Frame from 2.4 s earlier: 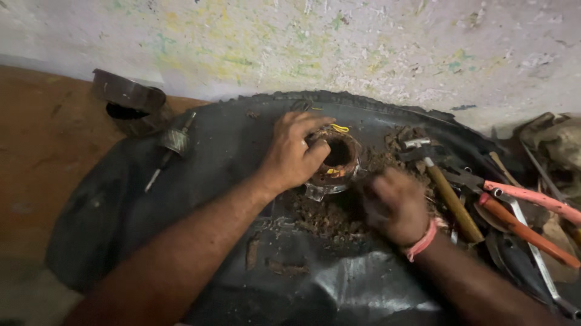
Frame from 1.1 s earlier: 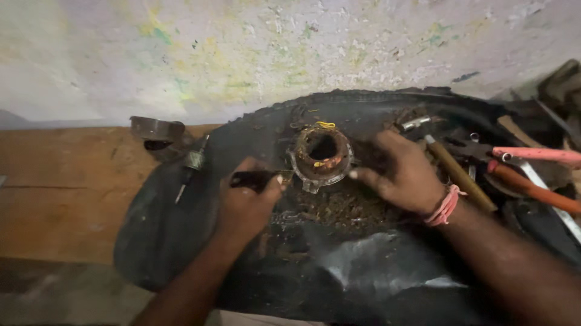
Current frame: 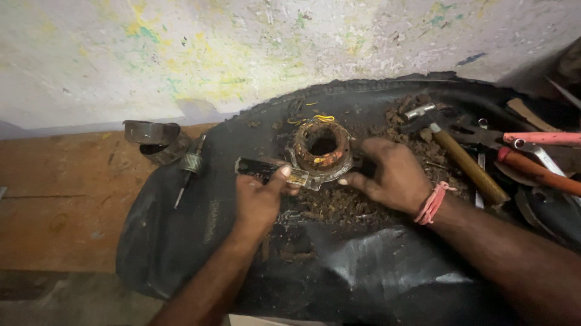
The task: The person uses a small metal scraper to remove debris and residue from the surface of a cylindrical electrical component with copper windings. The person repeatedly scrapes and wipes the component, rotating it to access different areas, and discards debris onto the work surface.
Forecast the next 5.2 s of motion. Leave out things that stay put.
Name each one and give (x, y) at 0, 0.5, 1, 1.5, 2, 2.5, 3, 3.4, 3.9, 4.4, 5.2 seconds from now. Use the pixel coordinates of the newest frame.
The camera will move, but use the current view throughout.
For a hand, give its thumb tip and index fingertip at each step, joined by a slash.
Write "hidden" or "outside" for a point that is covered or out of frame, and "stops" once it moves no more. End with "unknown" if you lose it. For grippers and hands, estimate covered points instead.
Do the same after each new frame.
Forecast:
small flat dark metal scraper: (271, 171) (293, 163) (291, 182) (299, 193) (289, 195) (304, 202) (311, 200) (279, 192) (266, 161) (276, 162) (272, 160)
left hand: (287, 168)/(289, 169) (308, 169)/(306, 167) (303, 182)/(306, 171) (303, 197)/(310, 175) (295, 201)/(307, 177) (316, 198)/(316, 179) (320, 207)/(316, 180) (295, 185)/(295, 170) (287, 163)/(284, 170) (296, 171)/(294, 172) (292, 167)/(287, 171)
right hand: (348, 181)/(356, 152) (346, 177)/(355, 153) (356, 180)/(363, 151) (355, 183)/(363, 157) (354, 182)/(365, 162) (351, 184)/(363, 161) (351, 184)/(359, 158) stops

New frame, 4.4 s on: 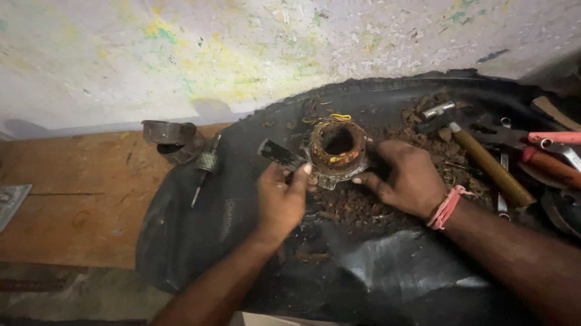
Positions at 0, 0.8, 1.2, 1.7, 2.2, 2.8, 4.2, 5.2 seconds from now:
small flat dark metal scraper: (286, 158) (282, 156) (283, 169) (304, 171) (281, 161) (289, 166) (308, 173) (346, 161)
left hand: (306, 168)/(305, 169) (302, 163)/(297, 168) (307, 171)/(307, 171) (320, 176)/(317, 177) (305, 165)/(307, 171) (313, 170)/(307, 177) (321, 174)/(315, 175) (346, 171)/(349, 159)
right hand: (363, 178)/(374, 154) (362, 178)/(373, 153) (360, 178)/(372, 152) (359, 177)/(369, 148) (362, 178)/(372, 149) (361, 177)/(371, 151) (359, 179)/(374, 153) (375, 178)/(375, 137)

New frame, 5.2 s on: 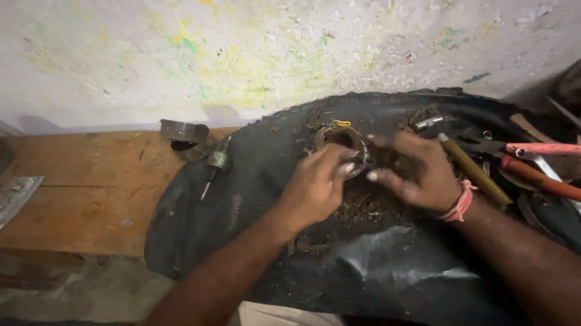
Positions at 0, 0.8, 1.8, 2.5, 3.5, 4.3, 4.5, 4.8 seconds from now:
small flat dark metal scraper: (350, 158) (421, 128) (390, 140) (379, 162) (377, 159) (378, 149) (375, 162) (393, 140)
left hand: (349, 167)/(352, 157) (316, 156)/(367, 153) (344, 141)/(328, 101) (321, 128)/(327, 121) stops
right hand: (374, 176)/(375, 140) (406, 136)/(405, 129) (375, 150)/(380, 150) (366, 162)/(367, 165) (367, 162)/(365, 158) (368, 152)/(371, 156) (369, 163)/(366, 161) (372, 153)/(376, 160)

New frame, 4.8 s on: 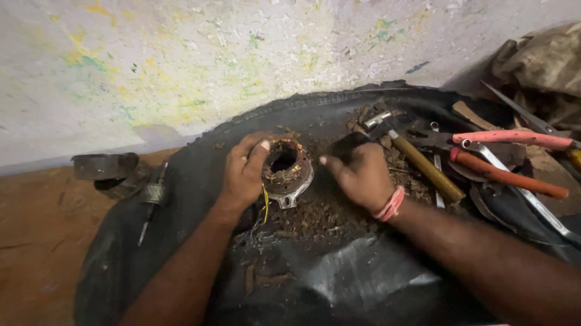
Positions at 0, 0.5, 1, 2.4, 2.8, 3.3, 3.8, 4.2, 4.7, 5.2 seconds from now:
small flat dark metal scraper: (343, 148) (336, 141) (330, 158) (331, 167) (343, 150) (337, 147) (333, 163) (331, 177) (336, 155) (337, 149)
right hand: (324, 164)/(330, 170) (318, 157)/(318, 156) (318, 164)/(318, 164) (324, 170)/(322, 169) (318, 168)/(320, 166) (320, 160)/(323, 162) (320, 167)/(323, 169) (321, 179)/(319, 180) (318, 163)/(324, 165) (322, 159)/(323, 163)

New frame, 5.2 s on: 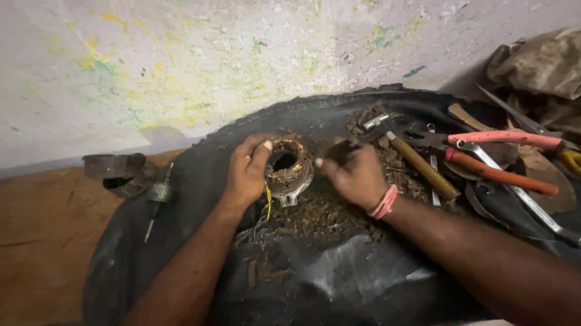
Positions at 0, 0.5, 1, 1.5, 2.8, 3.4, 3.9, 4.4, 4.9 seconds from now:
small flat dark metal scraper: (337, 152) (314, 187) (351, 140) (313, 179) (332, 166) (314, 189) (345, 147) (304, 219) (335, 131)
right hand: (323, 161)/(324, 165) (326, 187)/(316, 173) (328, 157)/(338, 161) (326, 179)/(315, 167) (324, 176)/(323, 174) (330, 189)/(321, 178) (331, 155)/(333, 157) (317, 210)/(313, 203) (331, 148)/(329, 141)

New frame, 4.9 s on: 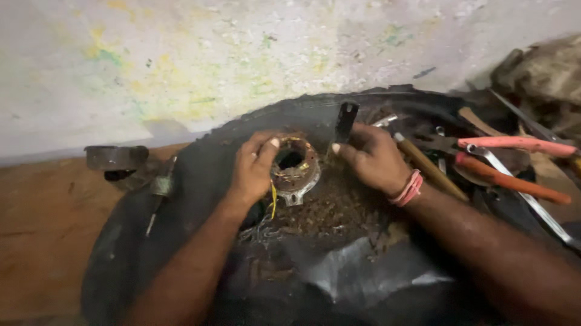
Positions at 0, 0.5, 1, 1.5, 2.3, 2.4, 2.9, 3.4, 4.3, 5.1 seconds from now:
small flat dark metal scraper: (342, 129) (341, 126) (338, 147) (339, 141) (331, 147) (342, 131) (343, 128) (355, 120) (340, 122) (339, 123)
right hand: (338, 147)/(336, 139) (333, 146)/(335, 130) (330, 155)/(331, 141) (331, 159)/(327, 145) (329, 158)/(330, 142) (329, 155)/(330, 137) (333, 152)/(333, 136) (345, 137)/(345, 124) (335, 140)/(336, 129) (333, 139)/(337, 136)

